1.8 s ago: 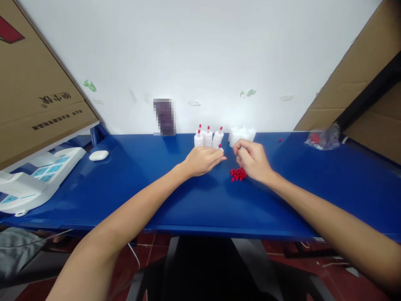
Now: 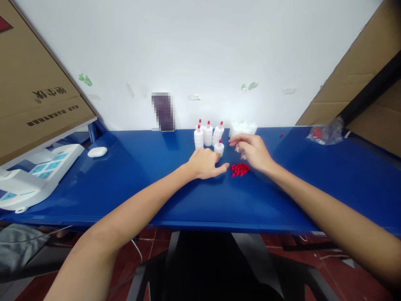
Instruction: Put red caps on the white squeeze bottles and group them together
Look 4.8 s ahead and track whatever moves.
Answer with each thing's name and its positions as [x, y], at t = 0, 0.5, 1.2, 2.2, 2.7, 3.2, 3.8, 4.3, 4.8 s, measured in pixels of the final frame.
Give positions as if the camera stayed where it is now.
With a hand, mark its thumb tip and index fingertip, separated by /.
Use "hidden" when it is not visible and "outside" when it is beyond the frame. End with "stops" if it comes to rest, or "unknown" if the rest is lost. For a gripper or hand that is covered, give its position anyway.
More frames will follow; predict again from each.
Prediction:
white squeeze bottle: hidden hidden hidden hidden [241, 134] [237, 138] [240, 143] [241, 149] [237, 148]
small red cap: hidden hidden hidden hidden [231, 161] [228, 158] [228, 144] stops
left hand: [229, 165]/[214, 166] [222, 168]/[216, 166] [214, 167]/[209, 162] [220, 160]/[219, 165] [238, 167]/[236, 162] [235, 163]/[232, 159] [227, 147]/[231, 141] stops
right hand: [239, 146]/[230, 143] [230, 141]/[230, 140] [227, 150]/[216, 129] [238, 147]/[226, 139] [243, 137]/[234, 137] [234, 140]/[230, 132] [237, 142]/[240, 141] [239, 150]/[239, 146] [232, 149]/[231, 146]

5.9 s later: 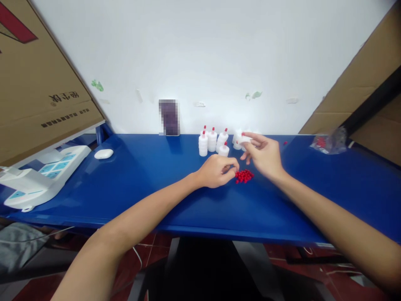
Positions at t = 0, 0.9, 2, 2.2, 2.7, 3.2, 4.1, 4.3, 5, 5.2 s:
white squeeze bottle: [245, 140] [226, 146] hidden hidden hidden hidden hidden hidden hidden hidden
white squeeze bottle: hidden hidden [246, 143] [245, 145] [243, 150] [240, 153] stops
small red cap: [242, 134] [225, 137] hidden hidden hidden hidden hidden hidden hidden hidden
left hand: [235, 170]/[236, 174] [232, 169]/[231, 168] [223, 159]/[221, 161] [226, 163]/[223, 162] [227, 167]/[221, 170] [234, 177]/[231, 174] [235, 178]/[236, 170] [233, 178]/[235, 171] [236, 173]/[234, 173] [235, 177]/[240, 175]
right hand: [240, 142]/[241, 134] [229, 154]/[221, 141] [251, 146]/[248, 136] [252, 144]/[248, 140] [248, 144]/[247, 145] [241, 147]/[242, 145] [241, 148]/[240, 140] [242, 148]/[241, 138] [237, 150]/[240, 146] [238, 150]/[242, 147]

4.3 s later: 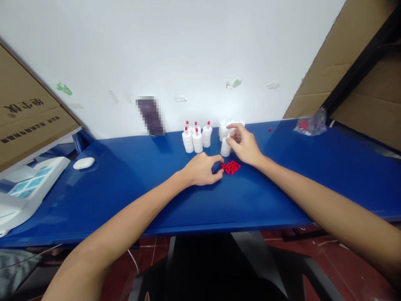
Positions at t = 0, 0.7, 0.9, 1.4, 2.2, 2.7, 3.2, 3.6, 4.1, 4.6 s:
left hand: [222, 171]/[223, 164] [223, 166]/[222, 166] [222, 171]/[228, 167] [222, 169]/[227, 170] [222, 174]/[223, 172] [222, 175]/[223, 172] [222, 175]/[216, 171] [222, 175]/[213, 174] [225, 174]/[218, 171] [223, 174]/[216, 171]
right hand: [227, 140]/[226, 130] [223, 142]/[226, 138] [224, 143]/[227, 139] [226, 143]/[228, 142] stops

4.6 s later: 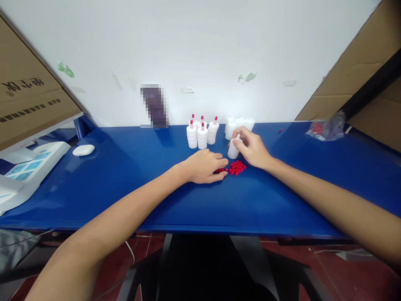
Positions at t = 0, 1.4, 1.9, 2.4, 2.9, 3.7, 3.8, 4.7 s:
white squeeze bottle: [234, 148] [233, 148] [234, 147] [230, 149] [231, 150] [231, 157] [231, 157] [238, 153]
small red cap: [222, 170] [219, 171] [219, 165] [219, 159] [219, 153] [225, 160] [225, 160] [219, 163]
left hand: [226, 174]/[219, 170] [228, 175]/[215, 168] [227, 174]/[211, 173] [227, 166]/[209, 172] [224, 152]/[210, 162] [227, 162]/[218, 164] [226, 162]/[218, 164] [229, 163]/[217, 168]
right hand: [233, 141]/[234, 140] [233, 141]/[234, 140] [231, 140]/[232, 142] [222, 150]/[222, 148] [226, 152]/[224, 151] [224, 162]/[226, 160] [223, 162]/[226, 161] [228, 155]/[232, 159]

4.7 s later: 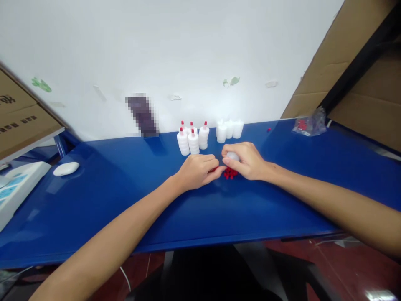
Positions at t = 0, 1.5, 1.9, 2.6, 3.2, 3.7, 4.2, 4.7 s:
white squeeze bottle: [232, 157] [235, 145] [233, 153] [231, 163] [230, 165] [232, 163] [229, 150] [228, 155]
small red cap: [214, 169] [208, 162] [211, 165] [219, 163] [219, 167] hidden hidden hidden
left hand: [224, 168]/[212, 174] [216, 158]/[210, 165] [220, 162]/[212, 170] [225, 166]/[213, 169] [228, 170]/[215, 170] [226, 167]/[212, 169] [229, 172]/[217, 170] [227, 170]/[218, 170]
right hand: [222, 160]/[227, 163] [226, 147]/[227, 149] [223, 154]/[224, 156] [221, 163]/[217, 164] [220, 173]/[227, 169] [222, 163]/[230, 169] [230, 158]/[223, 152] [227, 161]/[221, 152]

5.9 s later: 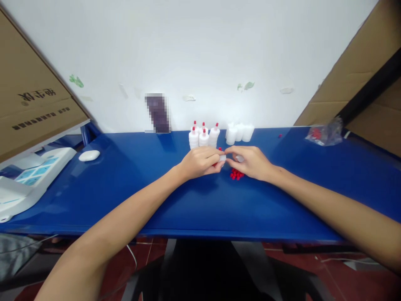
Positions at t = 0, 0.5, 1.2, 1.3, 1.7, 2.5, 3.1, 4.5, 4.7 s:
left hand: [223, 162]/[216, 165] [223, 162]/[218, 165] [238, 176]/[221, 169] [237, 176]/[222, 169] [236, 174]/[222, 171] [225, 166]/[214, 168] [219, 162]/[216, 161] [232, 163]/[233, 162] [232, 164]/[231, 162]
right hand: [228, 160]/[224, 156] [228, 162]/[228, 158] [224, 175]/[229, 166] [224, 174]/[229, 165] [224, 172]/[228, 165] [243, 146]/[237, 149] [224, 141]/[226, 146] [226, 162]/[227, 152] [229, 163]/[226, 153]

